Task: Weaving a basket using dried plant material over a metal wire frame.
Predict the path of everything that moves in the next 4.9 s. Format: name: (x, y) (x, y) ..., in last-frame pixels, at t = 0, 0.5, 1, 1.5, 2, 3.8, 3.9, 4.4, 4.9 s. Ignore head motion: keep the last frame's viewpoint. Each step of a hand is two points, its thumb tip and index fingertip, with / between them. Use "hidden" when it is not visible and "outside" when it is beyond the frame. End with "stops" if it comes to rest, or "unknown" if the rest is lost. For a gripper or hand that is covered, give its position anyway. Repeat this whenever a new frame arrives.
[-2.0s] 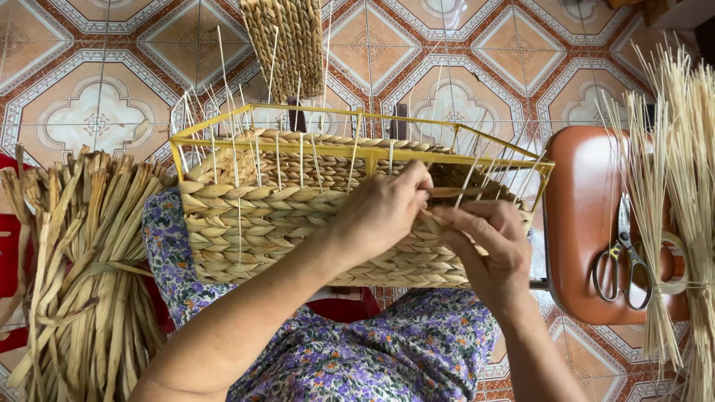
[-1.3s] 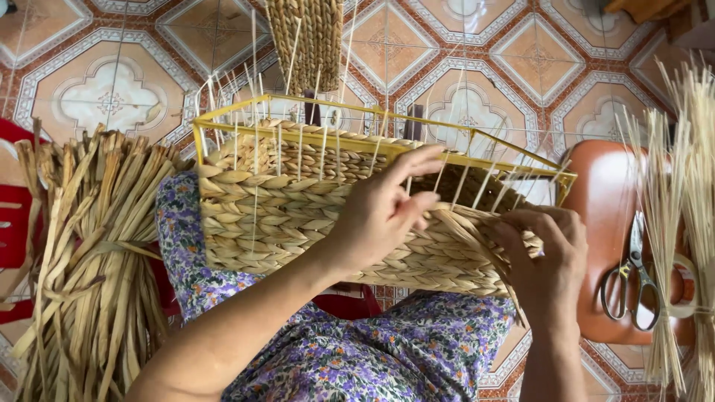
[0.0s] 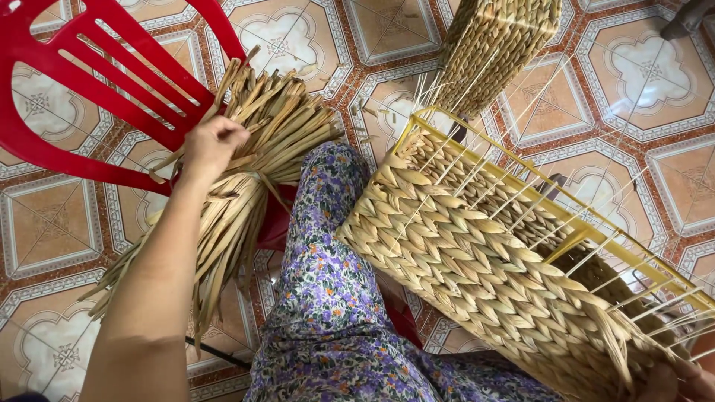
long dried plant strand: hidden hidden (230, 102) (227, 134) (396, 297) hidden outside (666, 365) (652, 366)
left hand: (248, 138)/(243, 134) (226, 100)/(229, 100) (233, 100)/(237, 101) (326, 125)/(336, 125) (296, 116)/(299, 108) (608, 325)/(618, 307) (619, 320)/(628, 300) (612, 333)/(622, 326) (621, 311)/(619, 300)

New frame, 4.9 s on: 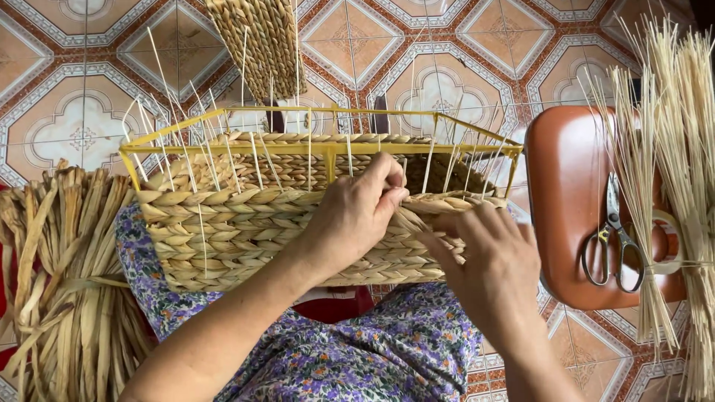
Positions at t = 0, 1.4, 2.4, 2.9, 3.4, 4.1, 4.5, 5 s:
long dried plant strand: (441, 218) (493, 146) (458, 248) (445, 226) (440, 217) (523, 157) (550, 172) (544, 165)
left hand: (402, 191)/(394, 184) (417, 197)/(422, 187) (425, 196)/(429, 194) (425, 188)/(421, 159) (429, 181)/(425, 171) (438, 205)/(434, 196) (434, 201)/(430, 194) (433, 202)/(438, 188)
right hand: (420, 232)/(438, 223) (461, 206)/(455, 199) (487, 215)/(485, 206) (431, 233)/(458, 203) (446, 215)/(453, 203) (490, 209)/(492, 186) (444, 278)/(447, 270) (470, 198)/(465, 192)

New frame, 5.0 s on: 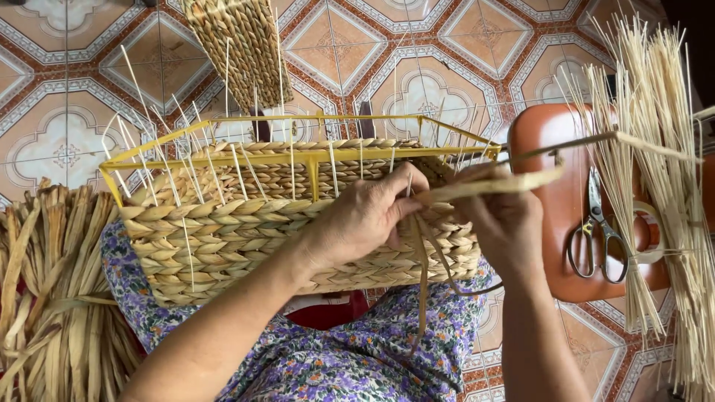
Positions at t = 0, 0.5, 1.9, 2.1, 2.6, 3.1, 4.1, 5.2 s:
partly woven basket on yellow wire frame: (302, 210) (300, 210) (297, 214) (294, 211) (292, 213) (292, 213) (289, 213) (287, 217)
long dried plant strand: (525, 159) (489, 209) (559, 210) (498, 139) (473, 242) (461, 231) (542, 175) (488, 214)
left hand: (418, 200)/(423, 186) (430, 202)/(440, 196) (429, 195)/(426, 190) (433, 191)/(433, 188) (449, 196)/(452, 193) (432, 188)/(441, 166) (448, 184)/(449, 191) (476, 209)/(472, 196)
right hand: (455, 195)/(450, 189) (466, 217)/(483, 188) (447, 195)/(449, 171) (459, 198)/(457, 191) (470, 212)/(478, 203) (463, 253)/(477, 216) (502, 197)/(500, 186) (492, 209)/(497, 201)

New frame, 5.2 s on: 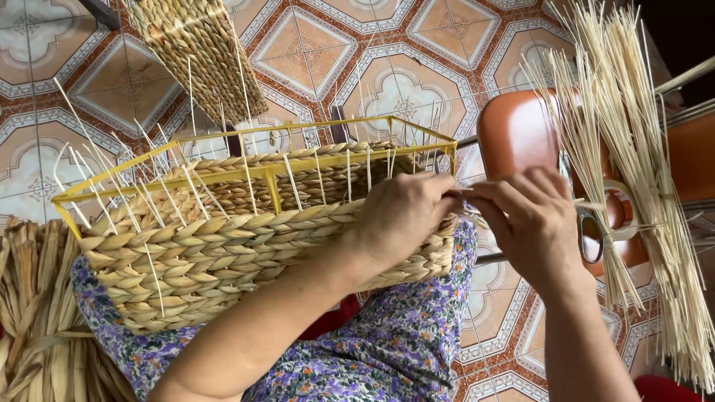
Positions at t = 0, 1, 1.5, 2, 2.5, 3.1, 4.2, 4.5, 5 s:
partly woven basket on yellow wire frame: (263, 226) (266, 222) (286, 214) (362, 211) (336, 219) (273, 237) (274, 237) (272, 233) (274, 230)
long flat dried plant strand: hidden hidden hidden hidden (24, 265) (305, 249) (534, 252) (596, 253) (591, 239)
left hand: (457, 202)/(453, 188) (444, 178)/(439, 189) (344, 184)/(353, 163) outside (17, 304)/(16, 303) (216, 311)/(223, 313) (457, 227)/(461, 212) (461, 197)/(449, 210) (451, 183)/(451, 206)
right hand: (472, 201)/(477, 192) (477, 173)/(480, 151) (527, 165)/(515, 160) (521, 105)/(508, 102) unknown

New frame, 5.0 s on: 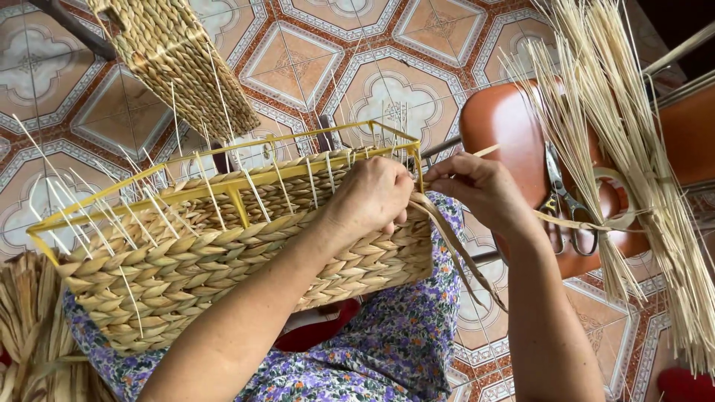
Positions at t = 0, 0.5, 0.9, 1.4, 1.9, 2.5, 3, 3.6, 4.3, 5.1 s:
partly woven basket on yellow wire frame: (237, 237) (234, 237) (237, 239) (229, 226) (273, 229) (278, 233) (217, 262) (215, 262) (212, 264) (206, 269)
long flat dried plant strand: (542, 217) (516, 189) (565, 153) (472, 152) (154, 332) (234, 344) (241, 371) (217, 194) (196, 193) (184, 255)
left hand: (404, 175)/(409, 198) (407, 179)/(411, 189) (414, 179)/(410, 199) (385, 125)/(379, 144) outside (102, 314)/(91, 304) (112, 299)/(95, 284) (119, 295)/(96, 290) (115, 293)/(109, 283) (127, 296)/(137, 285)
right hand: (435, 187)/(429, 180) (427, 229)/(449, 199) (445, 169)/(443, 164) (433, 191)/(436, 175) (478, 174)/(463, 133) (401, 283)/(436, 242) unknown

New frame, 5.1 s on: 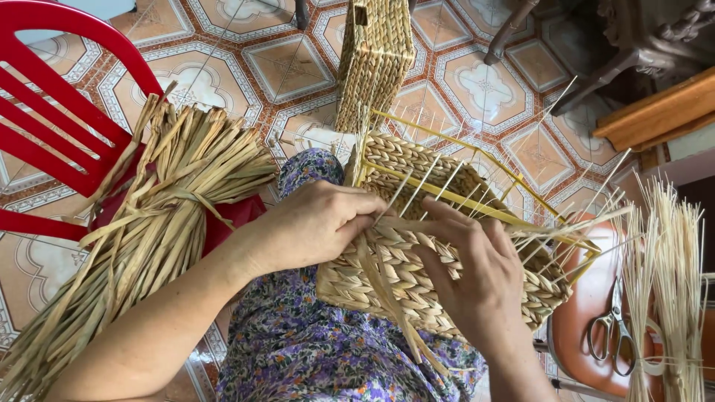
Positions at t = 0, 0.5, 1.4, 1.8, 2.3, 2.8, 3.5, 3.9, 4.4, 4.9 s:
partly woven basket on yellow wire frame: (445, 243) (443, 241) (440, 242) (450, 246) (455, 250) (457, 251) (454, 246) (460, 245) (460, 245) (454, 248)
long flat dried plant strand: (469, 229) (443, 252) (422, 239) (484, 211) (484, 232) (463, 303) (437, 267) (447, 261) (498, 234) (554, 231)
left hand: (383, 223)/(387, 219) (376, 212)/(387, 212) (386, 242)/(394, 236) (390, 223)/(378, 221) (384, 227)/(387, 225) (386, 232)/(396, 212) (410, 247)/(421, 238) (388, 213)/(385, 214) (421, 239)/(411, 237) (414, 233)/(417, 223)
right hand: (418, 245)/(437, 222) (453, 287)/(437, 251) (433, 252)/(427, 227) (422, 256)/(428, 229) (403, 240)/(406, 224) (431, 227)/(427, 211) (439, 272)/(455, 254) (420, 303)/(443, 281) (494, 272)/(501, 253) (445, 262)/(442, 258)

